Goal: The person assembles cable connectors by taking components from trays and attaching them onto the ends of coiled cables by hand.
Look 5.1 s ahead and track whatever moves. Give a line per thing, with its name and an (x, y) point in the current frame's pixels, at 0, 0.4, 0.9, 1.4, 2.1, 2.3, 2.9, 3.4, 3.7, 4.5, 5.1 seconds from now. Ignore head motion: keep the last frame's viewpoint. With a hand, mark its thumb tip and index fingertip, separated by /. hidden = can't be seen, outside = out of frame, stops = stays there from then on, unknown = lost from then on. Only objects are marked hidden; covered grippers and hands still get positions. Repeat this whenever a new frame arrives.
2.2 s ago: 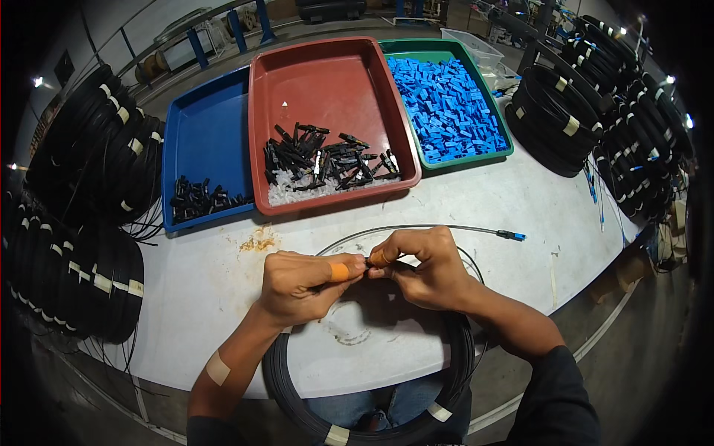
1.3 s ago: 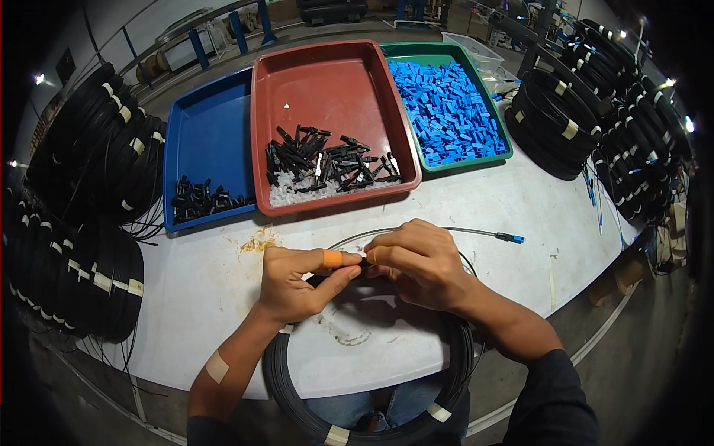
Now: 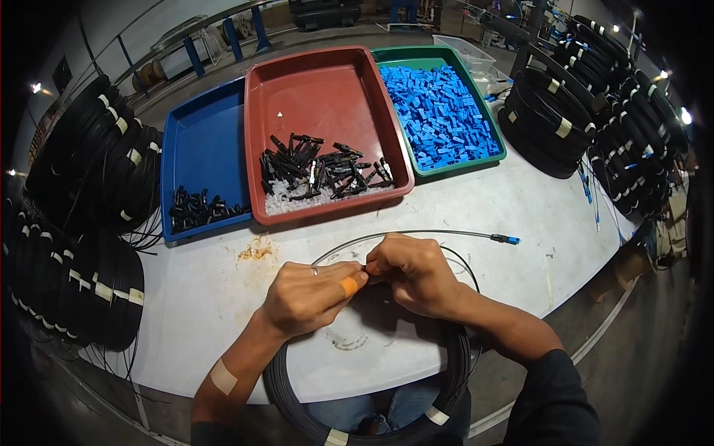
black cable connector: (365, 269) (363, 267) (364, 266) (368, 272) (367, 271) (364, 267) (365, 262) (275, 251) (273, 290) hidden hidden
left hand: (355, 283)/(359, 276) (354, 276)/(353, 264) (354, 276)/(355, 273) (355, 281)/(358, 273) (358, 281)/(355, 282) (356, 275)/(354, 274) (355, 272)/(353, 268) (282, 253)/(281, 245) (271, 299)/(276, 286) (291, 345)/(269, 303) (296, 381)/(273, 329)
right hand: (384, 277)/(379, 271) (384, 269)/(379, 265) (383, 271)/(377, 265) (388, 275)/(384, 273) (389, 273)/(383, 273) (387, 267)/(382, 266) (379, 269)/(376, 259) (439, 234)/(435, 211) (502, 264)/(504, 257) (441, 386)/(461, 355) (437, 397)/(475, 363)

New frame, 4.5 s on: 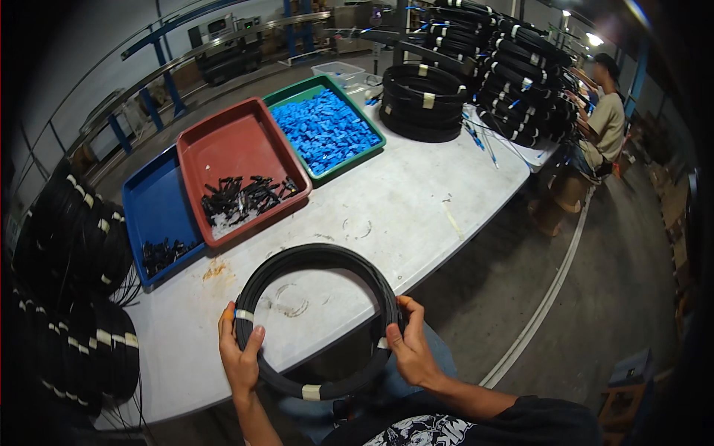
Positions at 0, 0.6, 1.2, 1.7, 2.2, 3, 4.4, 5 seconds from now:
black cable coil with blue connector: (316, 320) (328, 318) (431, 93) (432, 73) (428, 74) (430, 75) (421, 75) (421, 75)
left hand: (260, 329)/(236, 305) (273, 359)/(244, 325) (373, 121)/(347, 102) (390, 92)/(375, 78) (387, 90)/(373, 75) (388, 90)/(377, 72) (370, 92)/(360, 96) (233, 366)/(235, 360)
right hand: (386, 324)/(399, 299) (389, 335)/(411, 300) (490, 117)/(501, 111) (471, 87)/(478, 86) (467, 94)/(474, 90) (469, 98)/(475, 92) (484, 113)/(490, 116) (277, 288)/(277, 292)

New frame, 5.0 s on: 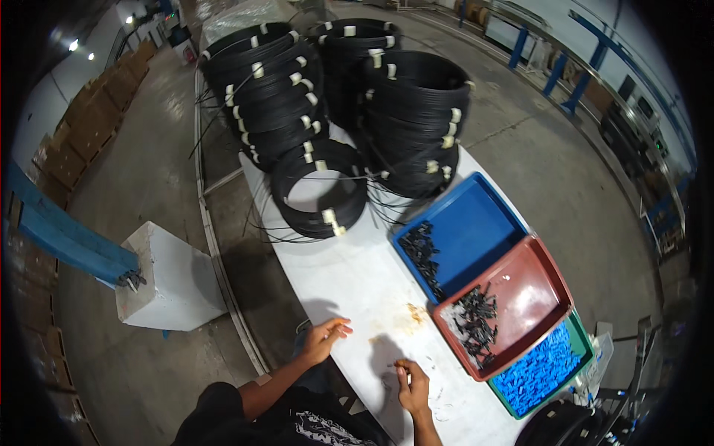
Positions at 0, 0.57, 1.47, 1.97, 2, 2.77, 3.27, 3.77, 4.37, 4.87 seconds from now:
black cable coil with tape bands: (319, 187) (323, 182) (355, 310) (384, 378) stops
left hand: (344, 330)/(350, 326) (295, 189)/(277, 180) (307, 303)/(311, 263) (368, 332)/(397, 324) (374, 335)/(401, 330) (405, 355)/(419, 344) (365, 337)/(369, 320) (400, 339)/(414, 308) (405, 348)/(446, 345) (414, 353)/(431, 354)
right hand: (403, 366)/(402, 362) (369, 185)/(388, 172) (377, 345)/(404, 327) (366, 414)/(386, 414) (364, 416)/(384, 416) (309, 419)/(316, 407) (458, 362)/(467, 360) (437, 334)/(447, 330) (484, 362)/(488, 356) (452, 330)/(455, 328)

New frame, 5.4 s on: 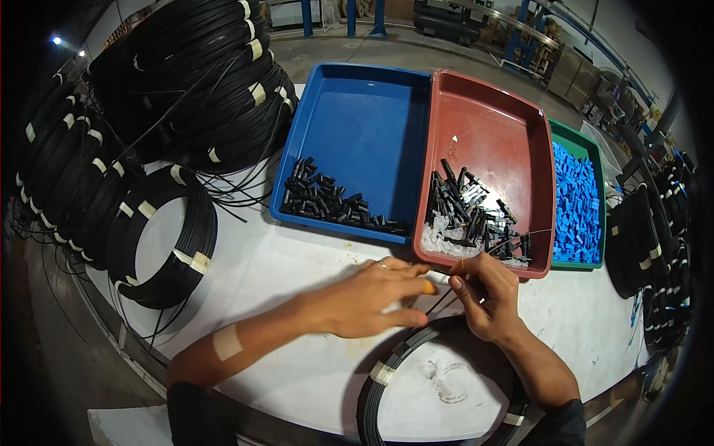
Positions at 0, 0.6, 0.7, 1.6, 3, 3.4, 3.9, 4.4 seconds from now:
left hand: (424, 326)/(424, 288) (351, 210)/(361, 203) (352, 206)/(359, 199) (431, 309)/(434, 296) (414, 263)/(417, 254) (297, 177)/(316, 170) (325, 197)/(337, 194) (329, 200)/(354, 199)
right hand: (453, 280)/(456, 273) (448, 285)/(451, 277) (448, 286)/(451, 279) (464, 271)/(468, 264) (475, 301)/(477, 294) (473, 306)/(474, 299) stops

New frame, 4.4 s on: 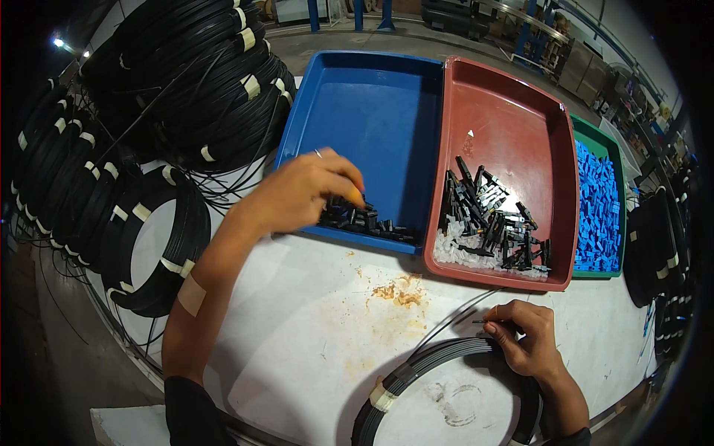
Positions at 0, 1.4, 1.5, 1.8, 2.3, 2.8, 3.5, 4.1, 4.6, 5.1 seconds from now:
small black connector boot: hidden hidden hidden hidden hidden hidden hidden (439, 220) (477, 286) (477, 296)
left hand: (329, 202)/(357, 201) (361, 205)/(381, 203) (370, 213)/(390, 212) (373, 226)/(386, 224) (389, 234)/(406, 231) (368, 215)/(374, 206) (383, 222)/(391, 218) (437, 220)/(439, 203) (473, 292)/(475, 266) (473, 307)/(474, 262)

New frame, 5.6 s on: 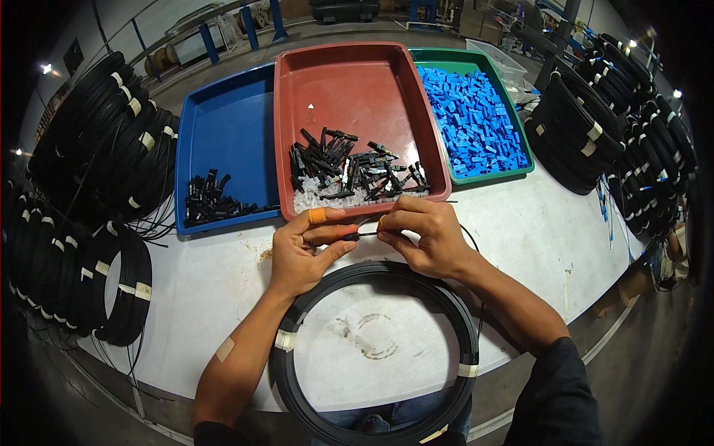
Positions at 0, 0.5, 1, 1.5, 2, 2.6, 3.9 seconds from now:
black cable coil with tape bands: (375, 355) (375, 356) (375, 356) (375, 356) (376, 352) (375, 337) (376, 354)
small black connector boot: (350, 236) (352, 238) (359, 233) (359, 249) hidden hidden hidden
black connector body: hidden hidden hidden hidden hidden (355, 175) (356, 224)
left hand: (351, 247)/(339, 213) (351, 248)/(351, 227) (351, 239)/(347, 222) (351, 252)/(349, 247) (327, 202)/(331, 192) (351, 184)/(355, 167) (358, 239)/(350, 212)
right hand: (384, 237)/(384, 231) (384, 240)/(382, 233) (378, 238)/(373, 229) (371, 255)/(366, 245) (368, 263)/(366, 254) (371, 266)/(370, 254) (374, 255)/(371, 246)

